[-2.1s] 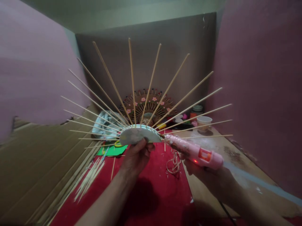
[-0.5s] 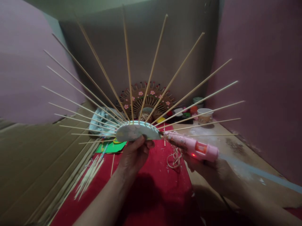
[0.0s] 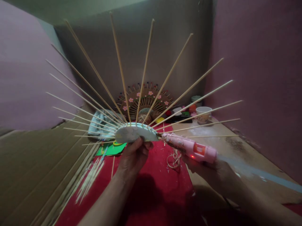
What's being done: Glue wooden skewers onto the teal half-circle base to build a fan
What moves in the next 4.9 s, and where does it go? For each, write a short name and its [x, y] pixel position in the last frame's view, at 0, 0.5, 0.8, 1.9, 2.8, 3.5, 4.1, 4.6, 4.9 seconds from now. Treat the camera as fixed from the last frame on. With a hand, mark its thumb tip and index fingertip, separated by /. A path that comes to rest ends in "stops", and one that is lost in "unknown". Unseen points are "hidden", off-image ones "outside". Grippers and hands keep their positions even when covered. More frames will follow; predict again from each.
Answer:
pink hot glue gun: [191, 148] [193, 150] [193, 149] [193, 151] [193, 151] [192, 152] [192, 151] [194, 151] [197, 151]
left hand: [144, 138]/[139, 134] [142, 136]/[136, 131] [143, 137]/[138, 132] [143, 135]/[136, 129] [143, 136]/[136, 131] [142, 135]/[135, 130] [143, 136]/[136, 133] [144, 137]/[138, 133] [146, 139]/[142, 134]
right hand: [183, 159]/[172, 143] [184, 160]/[173, 138] [185, 159]/[172, 138] [186, 164]/[175, 139] [186, 160]/[174, 138] [186, 161]/[173, 141] [186, 163]/[175, 140] [186, 162]/[173, 140] [188, 161]/[178, 138]

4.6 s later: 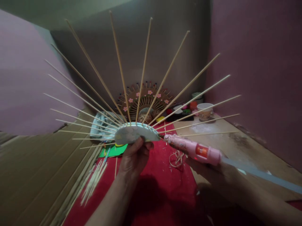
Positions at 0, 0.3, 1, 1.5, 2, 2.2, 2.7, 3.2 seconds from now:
pink hot glue gun: [194, 149] [198, 149] stops
left hand: [144, 137]/[138, 133] [146, 139]/[142, 134] [148, 141]/[145, 138] [149, 142]/[147, 139] stops
right hand: [187, 160]/[173, 139] [189, 160]/[178, 137] [189, 160]/[175, 137] [189, 159]/[178, 135] [190, 158]/[179, 137] [190, 158]/[178, 137] [190, 161]/[181, 138] [190, 158]/[180, 140]

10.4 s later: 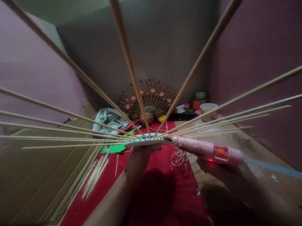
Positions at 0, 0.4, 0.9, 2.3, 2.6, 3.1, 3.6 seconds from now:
pink hot glue gun: [208, 150] [209, 151] [204, 151] hidden [200, 166] [205, 164] [202, 166]

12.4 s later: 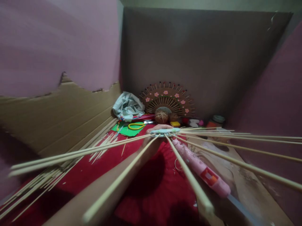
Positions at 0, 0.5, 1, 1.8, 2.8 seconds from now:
pink hot glue gun: hidden [202, 168] [202, 171] [200, 168] [193, 166]
left hand: [164, 123]/[165, 118] [171, 132]/[173, 127] [170, 133]/[172, 127] [169, 132]/[173, 130] [165, 131]/[170, 129]

